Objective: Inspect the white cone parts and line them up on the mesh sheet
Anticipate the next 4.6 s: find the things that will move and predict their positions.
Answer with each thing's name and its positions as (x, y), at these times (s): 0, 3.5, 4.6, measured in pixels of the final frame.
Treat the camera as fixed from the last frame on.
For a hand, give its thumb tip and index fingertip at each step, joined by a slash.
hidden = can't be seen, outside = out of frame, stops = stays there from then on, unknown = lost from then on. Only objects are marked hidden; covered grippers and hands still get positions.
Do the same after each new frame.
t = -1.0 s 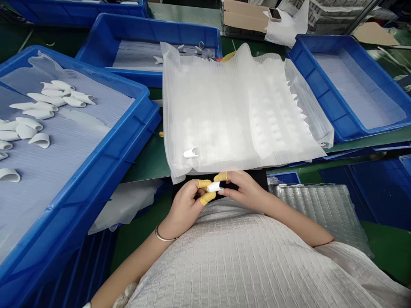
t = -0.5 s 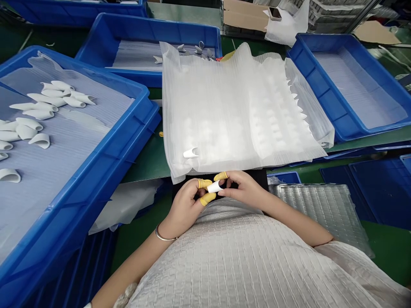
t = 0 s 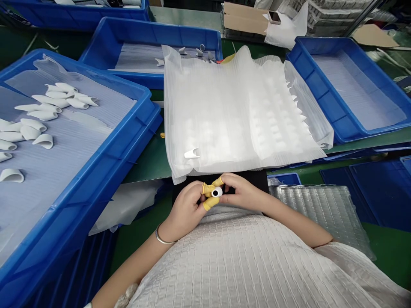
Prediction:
white cone part: (217, 192) (190, 142) (190, 142)
white cone part: hidden (72, 150) (211, 177)
white cone part: hidden (68, 181) (195, 198)
white cone part: hidden (80, 206) (192, 222)
left hand: (216, 197)/(208, 201) (52, 158)/(72, 161) (211, 195)/(211, 184)
right hand: (216, 202)/(215, 192) (211, 188)/(222, 195) (215, 172)/(221, 184)

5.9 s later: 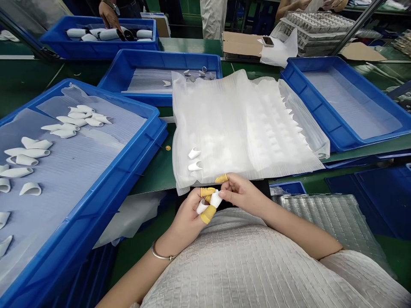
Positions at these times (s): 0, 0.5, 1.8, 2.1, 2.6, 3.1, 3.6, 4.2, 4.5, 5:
white cone part: (202, 207) (200, 205) (206, 208) (203, 207) (198, 206) (185, 208) (196, 206) (211, 204) (211, 202) (216, 199)
white cone part: hidden (202, 223) hidden hidden hidden (184, 227) (195, 226) (210, 222) stops
left hand: (216, 204)/(215, 195) (215, 202)/(213, 193) (218, 201)/(211, 202) (215, 201)/(212, 200) (210, 208)/(209, 192) (196, 202)/(199, 206) (207, 198)/(213, 186) (225, 196)/(220, 183) (221, 196)/(218, 183) (217, 200)/(215, 181)
right hand: (217, 193)/(217, 190) (221, 197)/(216, 187) (214, 200)/(216, 196) (224, 182)/(222, 194) (221, 193)/(230, 197) (196, 66)/(195, 65) (208, 206)/(213, 211) (214, 209)/(218, 206) (214, 208)/(219, 202) (219, 196)/(221, 197)

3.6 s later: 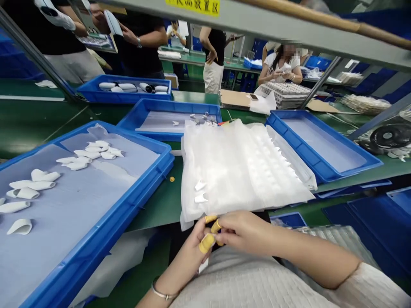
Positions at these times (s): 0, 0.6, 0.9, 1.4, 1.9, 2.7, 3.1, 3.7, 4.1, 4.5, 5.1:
white cone part: (203, 242) (219, 238) (219, 236) (223, 232) (225, 230) (224, 231) (224, 230) stops
white cone part: (204, 265) (219, 260) (221, 259) (219, 260) hidden hidden hidden hidden hidden hidden hidden
left hand: (216, 230)/(219, 219) (233, 229)/(225, 215) (229, 229)/(223, 215) (226, 233)/(221, 212) (228, 241)/(222, 229) (228, 243)/(220, 232) (225, 239)/(220, 228) (224, 237)/(215, 241) (223, 237)/(217, 242) (224, 235)/(214, 244) (224, 239)/(221, 226)
right hand: (218, 240)/(223, 245) (222, 244)/(225, 240) (221, 243)/(226, 236) (226, 229)/(228, 230) (225, 226)/(226, 224) (229, 215)/(228, 228) (227, 235)/(222, 229) (222, 236)/(222, 228) (231, 214)/(234, 228) (226, 218)/(232, 233) (227, 223)/(224, 229)

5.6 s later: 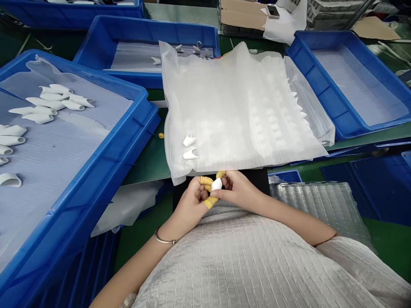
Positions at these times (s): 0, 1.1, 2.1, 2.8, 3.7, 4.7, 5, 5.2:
left hand: (218, 195)/(213, 187) (216, 192)/(214, 186) (212, 192)/(209, 188) (212, 192)/(208, 188) (212, 192)/(209, 187) (214, 192)/(211, 192) (215, 194)/(209, 197) (214, 194)/(210, 191)
right hand: (211, 191)/(218, 185) (218, 189)/(212, 179) (217, 182)/(219, 189) (217, 183)/(218, 189) (217, 189)/(215, 187) (217, 193)/(213, 185) (215, 197)/(214, 187) (218, 193)/(216, 185)

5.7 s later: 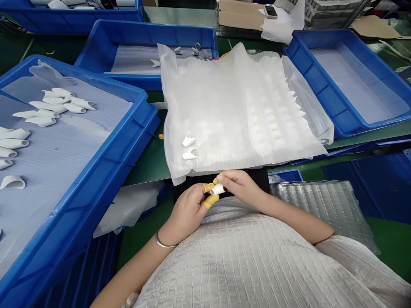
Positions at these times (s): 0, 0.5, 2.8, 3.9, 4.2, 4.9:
white cone part: (218, 189) (216, 185) (185, 136) stops
white cone part: hidden hidden hidden (151, 204) (186, 198) (215, 185)
left hand: (215, 194)/(208, 199) (214, 192)/(208, 187) (180, 180)/(178, 171) (119, 198)/(150, 170) (179, 207)/(195, 174) (217, 194)/(212, 184)
right hand: (215, 179)/(218, 189) (220, 179)/(223, 187) (189, 134)/(192, 138) (183, 164)/(195, 169) (191, 201)/(197, 198) (210, 195)/(220, 189)

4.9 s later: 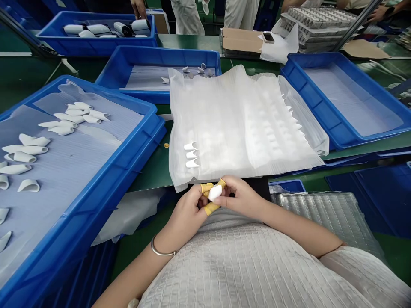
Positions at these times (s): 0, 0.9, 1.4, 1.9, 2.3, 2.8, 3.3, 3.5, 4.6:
left hand: (217, 201)/(213, 192) (215, 201)/(212, 191) (216, 199)/(211, 199) (214, 202)/(213, 198) (213, 200)/(210, 196) (212, 199)/(209, 196) (212, 199)/(211, 196) (211, 199)/(209, 194) (215, 201)/(210, 202)
right hand: (211, 202)/(220, 196) (217, 195)/(216, 188) (212, 201)/(213, 190) (222, 180)/(220, 195) (218, 198)/(215, 192) (215, 196)/(214, 196) (217, 191)/(220, 200) (216, 197)/(213, 195) (214, 202)/(212, 195)

